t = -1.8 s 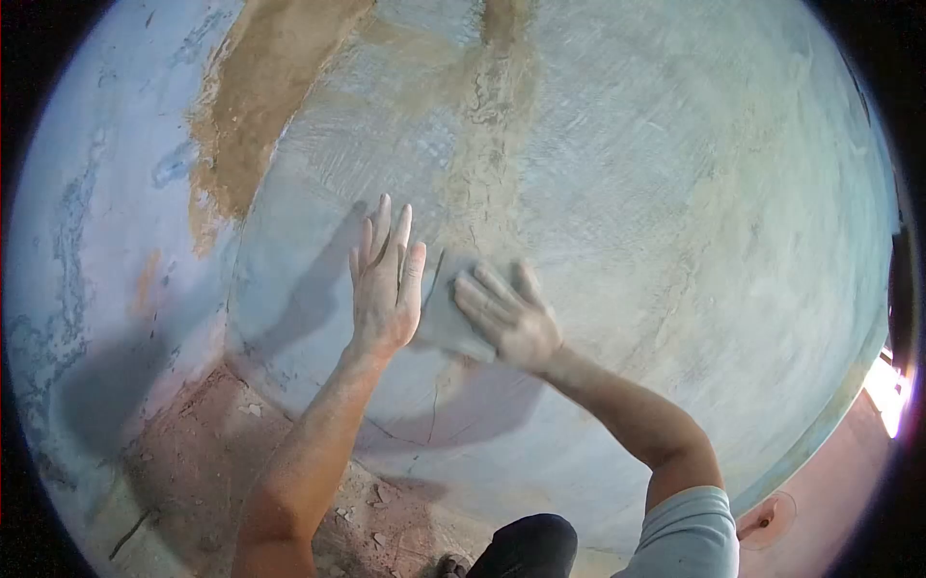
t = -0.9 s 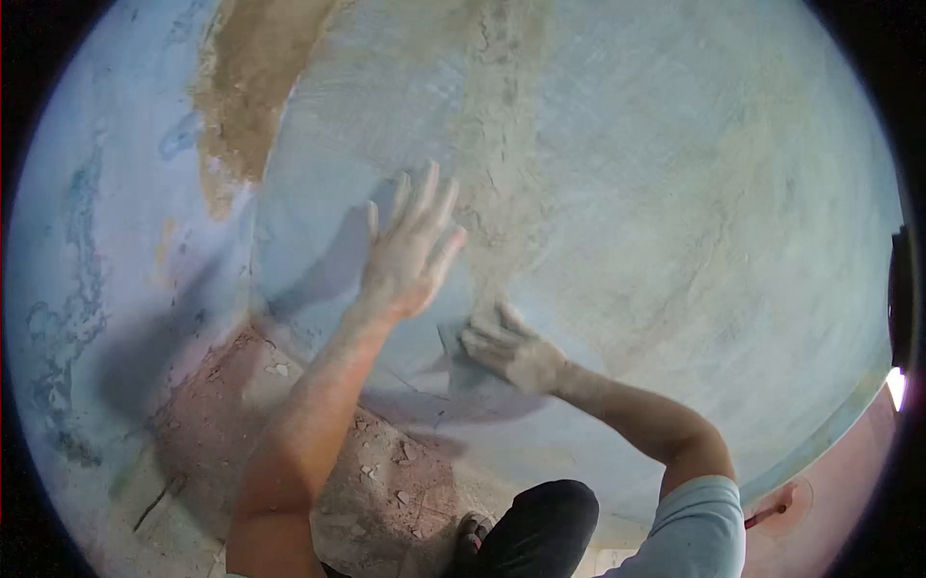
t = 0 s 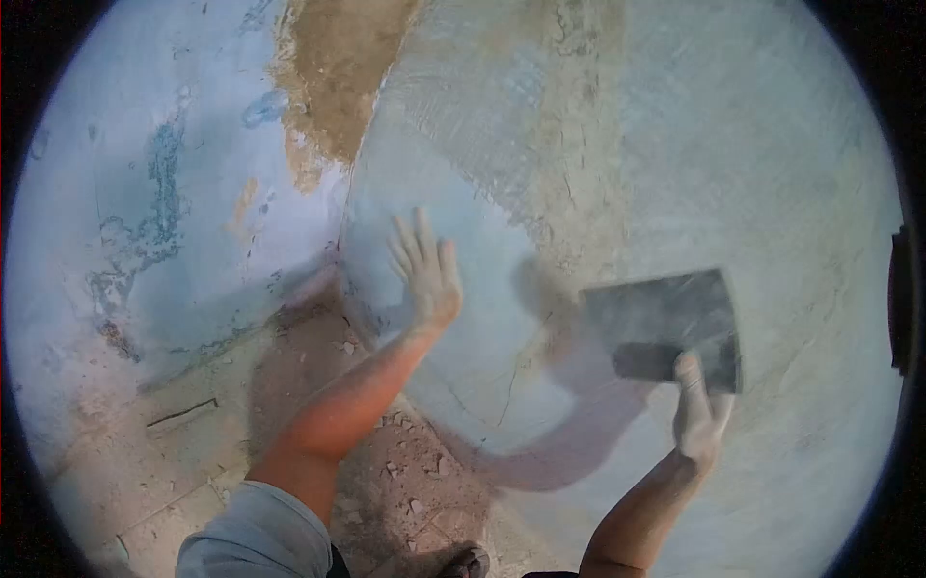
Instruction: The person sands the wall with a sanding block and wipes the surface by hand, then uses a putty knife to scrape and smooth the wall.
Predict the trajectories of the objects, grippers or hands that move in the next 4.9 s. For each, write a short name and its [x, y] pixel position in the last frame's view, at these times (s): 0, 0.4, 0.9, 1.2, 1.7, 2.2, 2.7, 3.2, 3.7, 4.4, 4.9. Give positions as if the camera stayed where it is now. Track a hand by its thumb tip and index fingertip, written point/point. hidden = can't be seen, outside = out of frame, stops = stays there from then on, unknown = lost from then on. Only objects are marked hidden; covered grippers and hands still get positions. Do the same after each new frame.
grey sandpaper pad: [666, 327] [607, 252] [321, 181] [413, 224] [415, 182] [423, 164] [467, 179] [523, 213] [568, 236] [493, 190] [586, 249]
left hand: [454, 247]/[424, 212] [491, 340]/[479, 285] [333, 184]/[322, 163] [434, 215]/[407, 186] [437, 185]/[419, 146] [450, 167]/[424, 124] [496, 194]/[503, 144] [535, 242]/[561, 199] [568, 284]/[613, 248] [519, 214]/[533, 165] [573, 305]/[626, 270]
right hand: [687, 354]/[694, 321] [625, 268]/[633, 253] [580, 275]/[574, 241] [805, 430]/[816, 385] [777, 412]/[780, 378] [781, 404]/[781, 370] [776, 401]/[776, 363] [767, 387]/[769, 351] [748, 358]/[748, 328] [753, 368]/[754, 334] [748, 358]/[742, 327]

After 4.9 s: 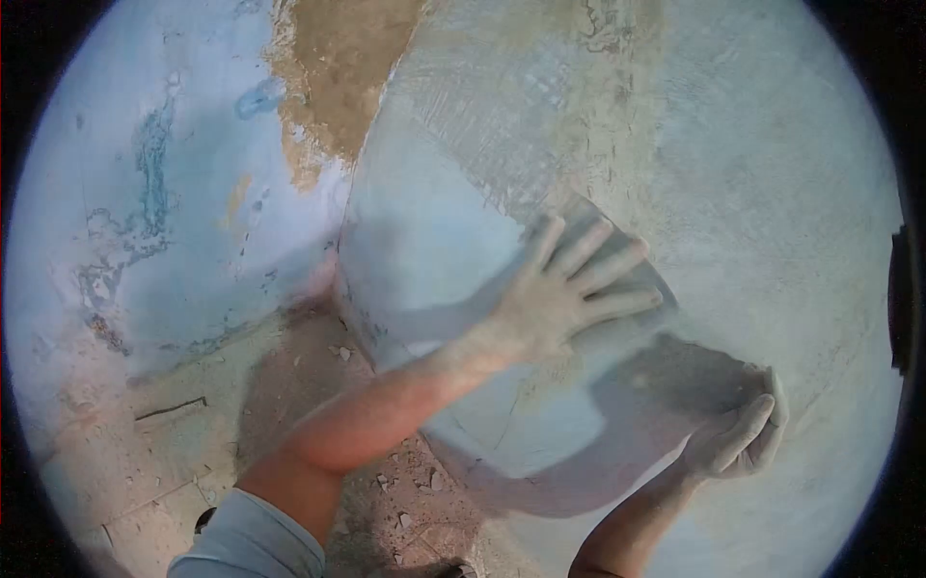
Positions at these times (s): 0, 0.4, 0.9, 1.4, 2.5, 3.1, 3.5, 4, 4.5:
grey sandpaper pad: [605, 272] [504, 216] [430, 189] [446, 216] [506, 247] [488, 240] [573, 303] [548, 271] [493, 247]
left hand: [586, 332]/[647, 298] [545, 241]/[534, 180] [455, 199]/[433, 156] [473, 229]/[463, 178] [512, 280]/[532, 230] [511, 266]/[512, 213] [550, 331]/[592, 287] [553, 307]/[567, 253] [509, 275]/[521, 225]
right hand: [770, 404]/[767, 370] [711, 363]/[711, 344] [720, 375]/[717, 355] [742, 385]/[739, 360] [716, 379]/[713, 363] [710, 380]/[709, 363] [700, 369]/[699, 354] [692, 365]/[689, 346] [683, 360]/[682, 344]

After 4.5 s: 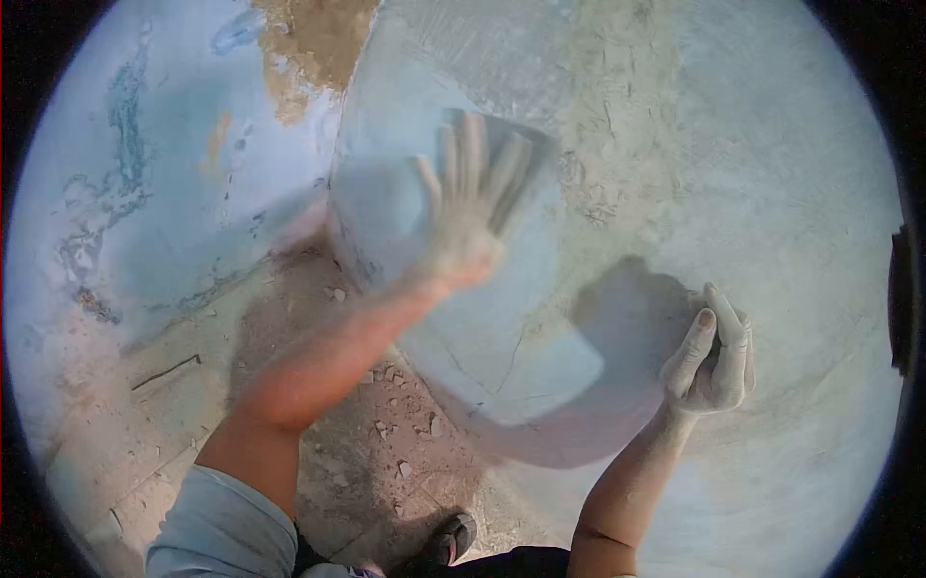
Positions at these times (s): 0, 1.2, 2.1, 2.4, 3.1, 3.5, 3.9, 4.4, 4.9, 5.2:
grey sandpaper pad: [496, 169] [505, 190] [434, 175] [545, 236] [405, 126] [498, 274] [542, 341] [430, 183] [409, 134] [570, 330]
left hand: [513, 201]/[528, 145] [519, 227]/[528, 169] [461, 199]/[454, 146] [535, 269]/[572, 219] [434, 132]/[410, 92] [517, 297]/[524, 254] [564, 360]/[578, 322] [458, 189]/[434, 147] [441, 144]/[406, 112] [586, 348]/[592, 299]
right hand: [710, 301]/[709, 284] [691, 297]/[693, 285] [687, 308]/[689, 294] [680, 298]/[684, 286] [675, 305]/[673, 295] [684, 287]/[684, 274] [681, 295]/[678, 279] [662, 326]/[660, 315] [749, 355]/[744, 331] [759, 347]/[755, 312]

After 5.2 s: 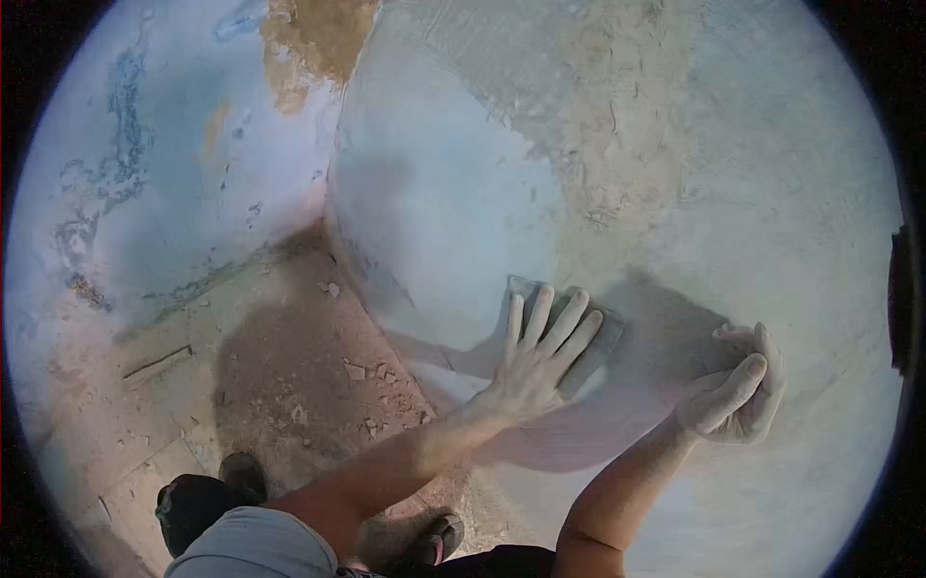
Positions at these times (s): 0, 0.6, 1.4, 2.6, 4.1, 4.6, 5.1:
grey sandpaper pad: [566, 335] [551, 353] [450, 295] [505, 382] [435, 244] [436, 327] [463, 380]
left hand: [582, 353]/[590, 304] [571, 367]/[587, 328] [470, 293]/[446, 255] [531, 393]/[535, 353] [453, 245]/[426, 210] [456, 326]/[430, 294] [478, 386]/[461, 354]
right hand: [761, 360]/[758, 324] [757, 352]/[749, 316] [767, 371]/[767, 342] [740, 374]/[736, 345] [784, 433]/[785, 396] [767, 389]/[765, 359] [770, 372]/[766, 343]

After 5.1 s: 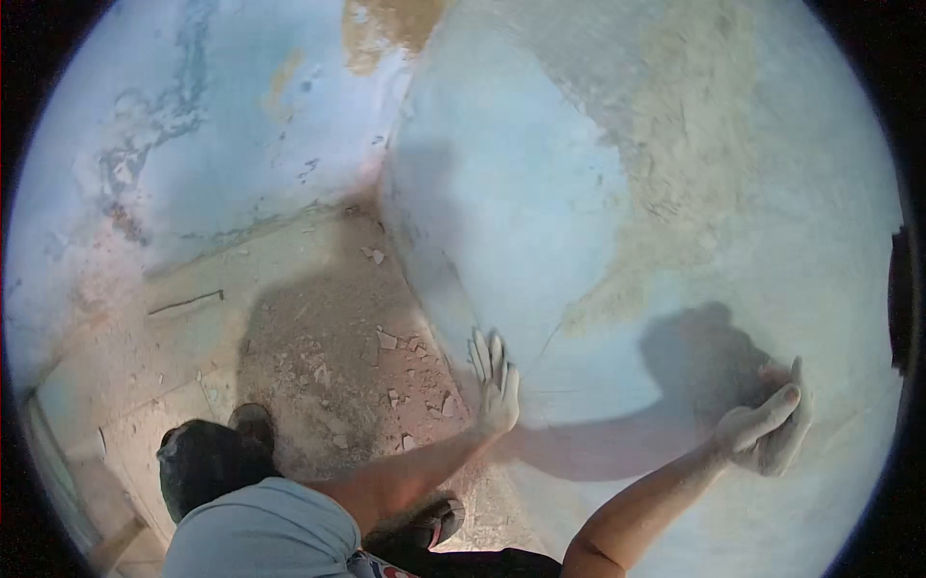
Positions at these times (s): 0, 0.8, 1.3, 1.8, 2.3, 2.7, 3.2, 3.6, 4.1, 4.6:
grey sandpaper pad: [496, 361] [426, 249] [449, 298] [544, 350] [600, 253] [497, 252] [752, 78] [470, 138] [500, 16] [459, 75]
left hand: [511, 370]/[499, 335] [424, 228]/[414, 224] [452, 288]/[434, 274] [562, 361]/[564, 313] [627, 270]/[637, 217] [525, 265]/[508, 223] [745, 123]/[759, 62] [486, 141]/[474, 102] [534, 35]/outside [482, 98]/[503, 69]
right hand: [803, 388]/[801, 360] [781, 387]/[779, 363] [781, 375]/[780, 351] [778, 365]/[779, 339] [774, 367]/[770, 343] [788, 367]/[784, 345] [821, 342]/[816, 311] [775, 281]/[757, 240] [737, 231]/[731, 217] [725, 213]/[768, 189]

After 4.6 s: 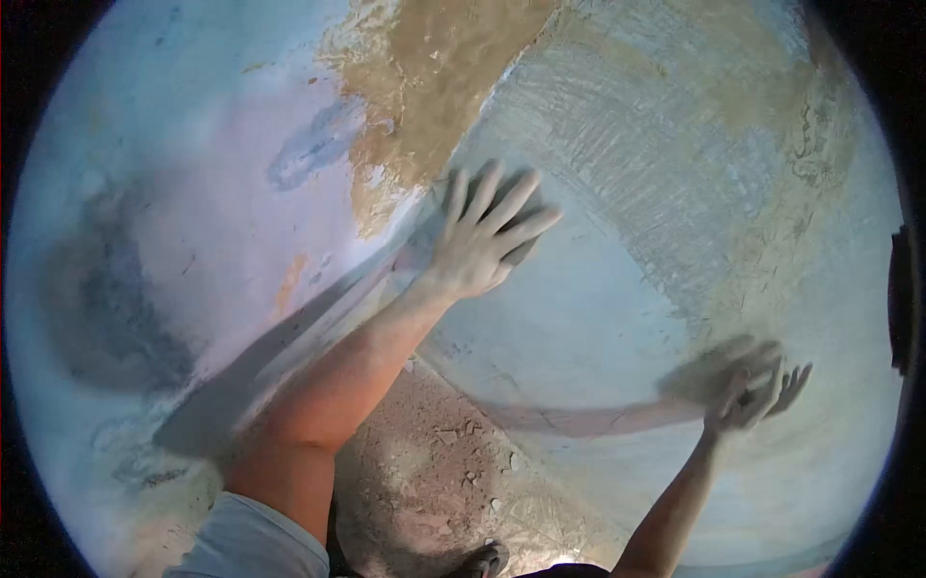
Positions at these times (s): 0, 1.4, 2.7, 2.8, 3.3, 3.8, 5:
grey sandpaper pad: [499, 217] [466, 236] [481, 216] [458, 241] [508, 169] [546, 160] [605, 317]
left hand: [530, 242]/[557, 215] [463, 262]/[490, 218] [465, 246]/[480, 191] [439, 272]/[457, 219] [492, 204]/[518, 148] [530, 183]/[576, 122] [576, 320]/[641, 319]
right hand: [754, 366]/[785, 354] [755, 392]/[769, 379] [754, 392]/[765, 379] [754, 391]/[765, 379] [749, 393]/[757, 380] stops

